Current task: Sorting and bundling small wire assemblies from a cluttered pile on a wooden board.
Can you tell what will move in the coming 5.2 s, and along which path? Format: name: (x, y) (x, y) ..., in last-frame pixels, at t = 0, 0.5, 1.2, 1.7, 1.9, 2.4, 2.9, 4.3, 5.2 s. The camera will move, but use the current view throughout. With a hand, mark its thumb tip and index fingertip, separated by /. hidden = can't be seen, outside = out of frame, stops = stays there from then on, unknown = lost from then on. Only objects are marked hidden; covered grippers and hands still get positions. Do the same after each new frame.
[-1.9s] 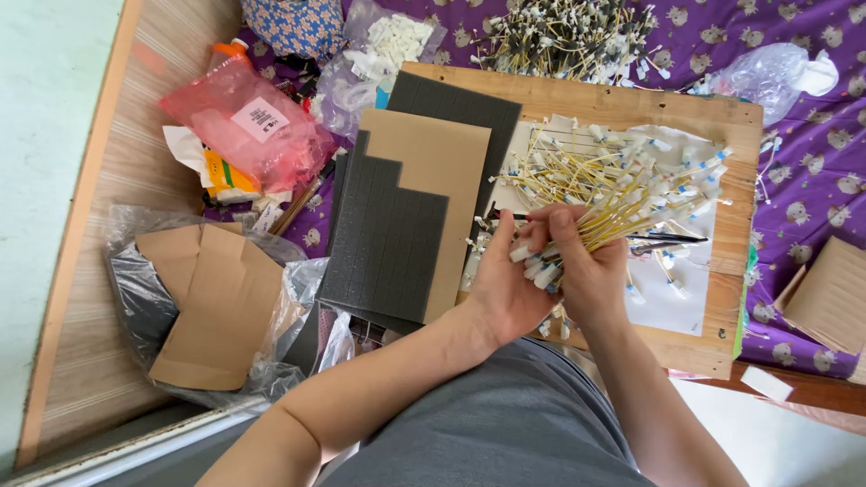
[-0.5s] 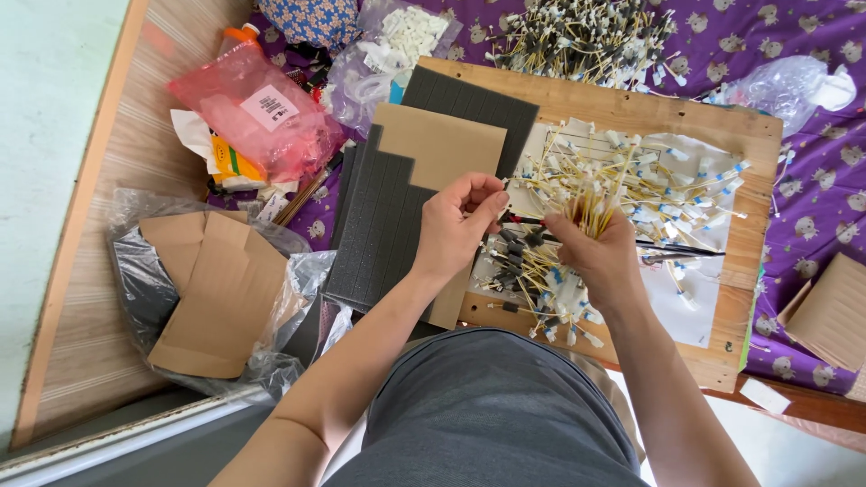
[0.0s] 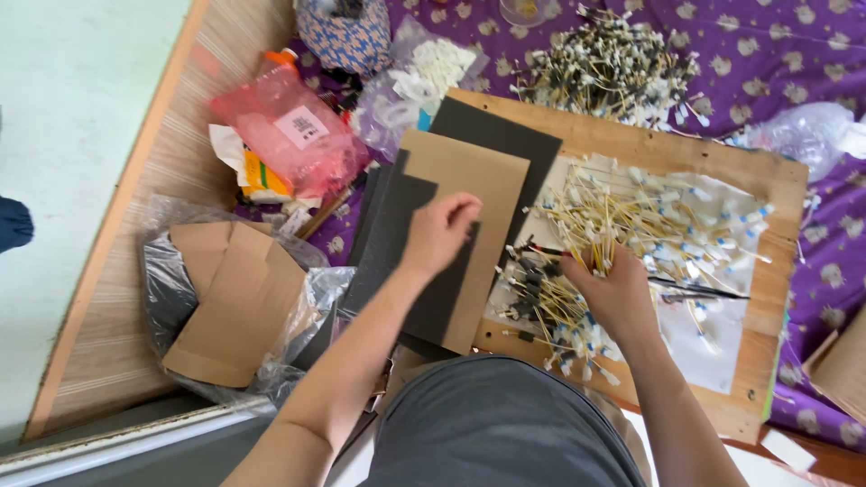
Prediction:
bundle of yellow wires with white connectors: (595, 264) (595, 257) (601, 257) (599, 262) (601, 261) (619, 270) (622, 279) (591, 259) (582, 249)
small dark gray foam pad: (428, 193) (423, 196) (551, 263) (553, 268) (555, 265) (569, 266) (568, 263) hidden hidden
left hand: (477, 208)/(477, 202) (431, 213)/(421, 192) (539, 274)/(530, 273) (549, 255)/(539, 269) (545, 260)/(544, 286) (547, 246)/(574, 251) (526, 228)/(558, 226) (524, 235)/(526, 247) (402, 176)/(411, 152)
right hand: (558, 267)/(581, 277) (565, 258)/(572, 247) (560, 258)/(564, 247) (562, 264)/(569, 249) (566, 261)/(572, 251) (586, 264)/(595, 267) (582, 269)/(591, 271) (552, 254)/(557, 250) (556, 256)/(563, 258)

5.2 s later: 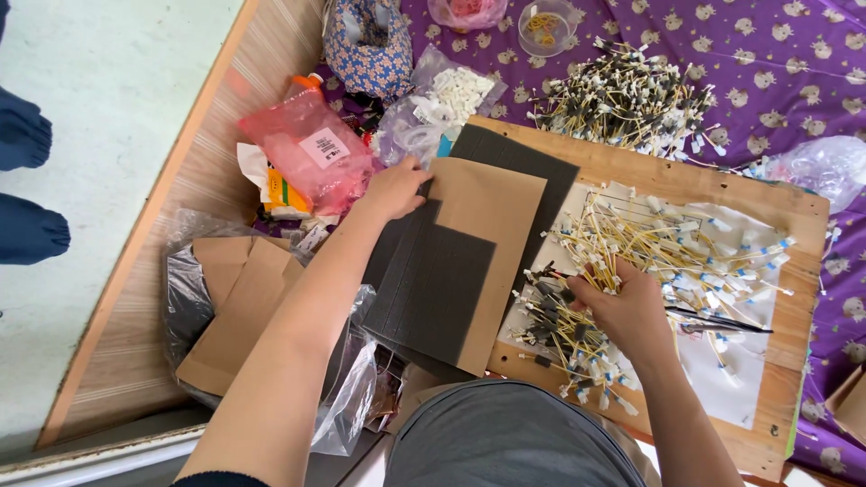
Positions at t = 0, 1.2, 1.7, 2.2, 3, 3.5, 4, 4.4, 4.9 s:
bundle of yellow wires with white connectors: (602, 280) (613, 287) (616, 292) (629, 296) (642, 311) (637, 315) (629, 310) (631, 312) (630, 318)
small dark gray foam pad: (424, 187) (569, 293) (578, 296) (586, 293) (595, 309) (591, 310) (590, 316) (593, 318) hidden
left hand: (421, 200)/(430, 177) (556, 300)/(548, 302) (570, 284)/(554, 301) (562, 280)/(586, 308) (589, 321)/(576, 276) (577, 296)/(579, 274) (574, 305)/(591, 267) (588, 327)/(601, 264) (580, 315)/(599, 281)
right hand: (575, 286)/(582, 288) (581, 290)/(585, 283) (584, 294)/(586, 284) (589, 290)/(597, 282) (602, 308)/(612, 301) (599, 319)/(609, 314) (591, 320)/(599, 309) (591, 314)/(599, 306) (610, 288)/(601, 287)

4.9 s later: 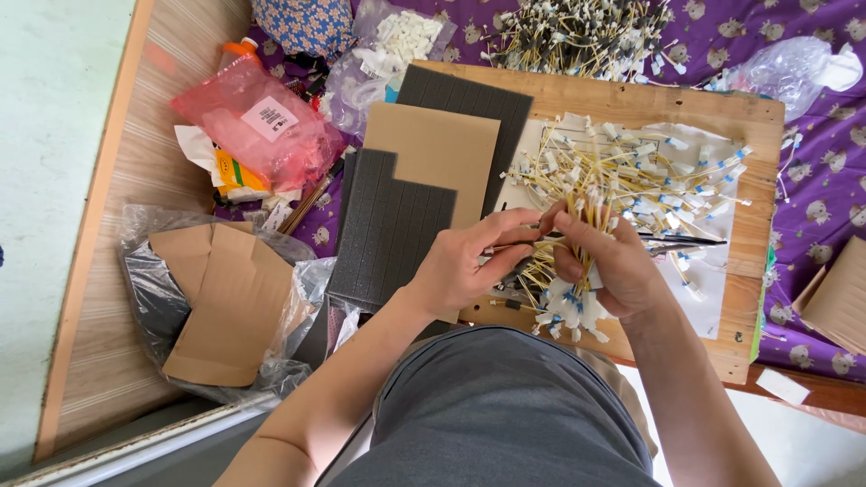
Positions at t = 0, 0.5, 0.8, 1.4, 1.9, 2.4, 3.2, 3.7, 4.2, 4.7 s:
bundle of yellow wires with white connectors: (583, 246) (584, 248) (574, 262) (562, 227) (559, 226) (563, 225) (563, 231) (564, 231) (568, 228) (586, 236)
small dark gray foam pad: hidden hidden (386, 164) (386, 164) (382, 169) (379, 173) (522, 234) (528, 232) (527, 218) (539, 210)
left hand: (529, 249)/(543, 211) (525, 246)/(547, 223) (513, 226)/(518, 196) (497, 201)/(491, 209) (391, 179)/(397, 155) (393, 185)/(373, 161) (518, 237)/(509, 241) (528, 223)/(518, 239) (525, 236)/(532, 230) (529, 237)/(534, 224)
right hand: (560, 219)/(552, 220) (571, 206)/(555, 205) (536, 234)/(526, 237) (529, 220)/(539, 215) (539, 228)/(548, 218) (536, 228)/(541, 218) (533, 231)/(539, 217) (536, 227)/(542, 216) (533, 231)/(540, 219) (548, 235)/(556, 230)

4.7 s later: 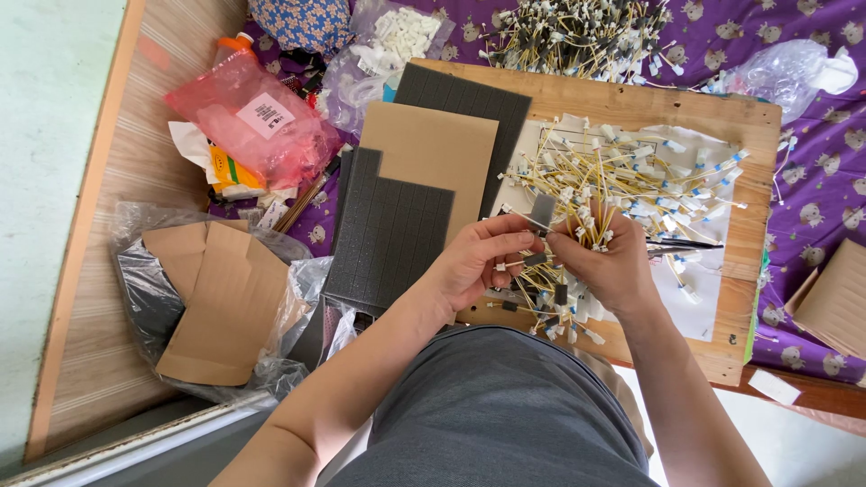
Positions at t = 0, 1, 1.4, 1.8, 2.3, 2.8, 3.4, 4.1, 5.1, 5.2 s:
bundle of yellow wires with white connectors: (589, 239) (586, 252) (581, 251) (574, 250) (562, 258) (570, 233) stops
small dark gray foam pad: (541, 214) (532, 238) (530, 240) (528, 248) hidden hidden hidden hidden hidden hidden
small dark gray foam pad: hidden hidden hidden hidden hidden hidden (446, 207) (503, 240) (526, 239) (528, 232)
left hand: (530, 240)/(536, 227) (524, 226)/(530, 221) (527, 253)/(529, 184) (527, 255)/(531, 200) (514, 225)/(517, 212) (488, 196)/(490, 199) (440, 219)/(447, 201) (495, 241)/(491, 227) (525, 227)/(517, 242) (538, 240)/(527, 252)
right hand: (550, 238)/(558, 234) (547, 255)/(555, 247) (542, 254)/(549, 248) (534, 256)/(540, 249) (523, 256)/(521, 259) (531, 224)/(537, 219) (551, 238)/(553, 219) (540, 234)/(551, 212) (546, 239)/(547, 206) (549, 234)/(554, 207)

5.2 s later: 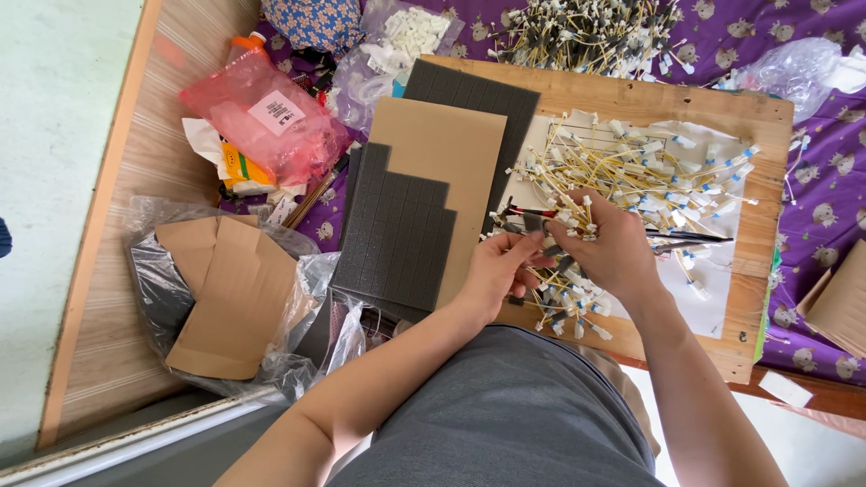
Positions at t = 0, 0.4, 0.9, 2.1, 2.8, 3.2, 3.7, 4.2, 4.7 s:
bundle of yellow wires with white connectors: (576, 230) (597, 228) (604, 235) (599, 238) (604, 269) (658, 256) (605, 284) (583, 288) (590, 233)
single yellow wire with white connectors: hidden hidden hidden hidden hidden hidden hidden (535, 173) (549, 222)
left hand: (543, 234)/(532, 246) (528, 231)/(544, 239) (540, 246)/(545, 212) (568, 273)/(563, 212) (536, 244)/(547, 229) (507, 241)/(520, 229) (541, 235)/(543, 236) (492, 127)/(496, 122) (527, 193)/(528, 188)
right hand: (555, 228)/(560, 201) (554, 220)/(560, 212) (559, 230)/(565, 222) (558, 218)/(568, 222) (588, 221)/(567, 232) (686, 201)/(654, 202) (592, 252)/(568, 252) (539, 285)/(527, 253) (553, 205)/(536, 199)

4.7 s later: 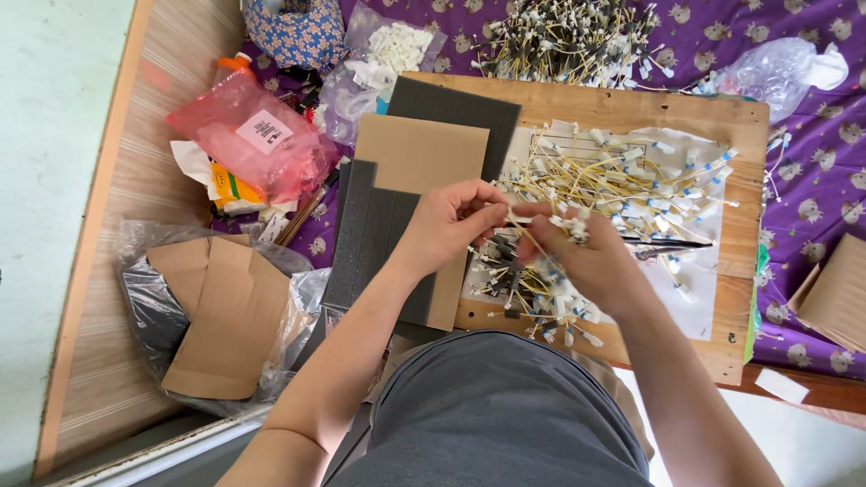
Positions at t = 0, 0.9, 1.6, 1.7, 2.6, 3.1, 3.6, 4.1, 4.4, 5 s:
bundle of yellow wires with white connectors: (571, 246) (554, 242) (556, 240) (554, 242) (566, 243) (587, 251) (584, 252) (630, 264) (578, 287) (551, 236)
small dark gray foam pad: (368, 174) (364, 180) (456, 225) (490, 245) (513, 238) (523, 244) (523, 250) (520, 254) hidden hidden
left hand: (507, 210)/(509, 204) (370, 193)/(378, 161) (456, 234)/(445, 230) (487, 255)/(478, 251) (505, 244)/(519, 269) (531, 259)/(527, 216) (528, 268)/(517, 186) (509, 259)/(514, 254) (535, 245)/(541, 220) (475, 215)/(474, 218)
right hand: (534, 221)/(518, 214) (528, 241)/(523, 211) (530, 240)/(522, 207) (529, 241)/(521, 208) (536, 225)/(536, 219) (540, 238)/(549, 235) (544, 247)/(547, 245) (587, 241)/(567, 253) (538, 280)/(525, 281) (519, 233)/(529, 215)

